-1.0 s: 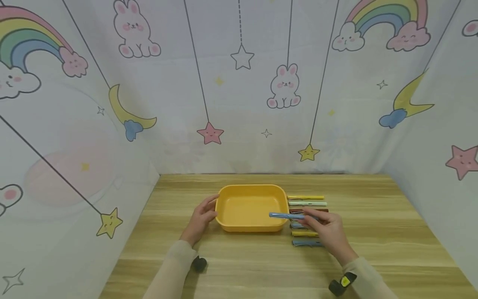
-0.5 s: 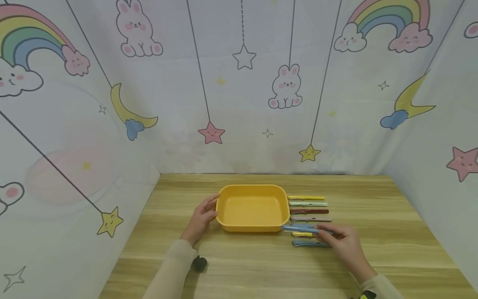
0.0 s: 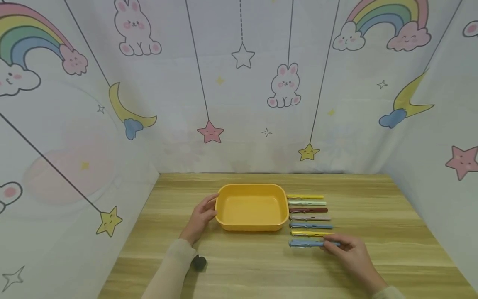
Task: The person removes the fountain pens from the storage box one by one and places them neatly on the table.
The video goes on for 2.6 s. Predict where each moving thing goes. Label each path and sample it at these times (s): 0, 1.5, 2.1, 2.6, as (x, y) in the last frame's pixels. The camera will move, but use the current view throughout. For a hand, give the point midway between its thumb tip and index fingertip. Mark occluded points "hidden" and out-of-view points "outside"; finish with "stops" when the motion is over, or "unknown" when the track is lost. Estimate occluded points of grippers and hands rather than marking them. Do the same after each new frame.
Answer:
light blue fountain pen: (314, 243) (316, 253) stops
right hand: (319, 240) (319, 252) stops

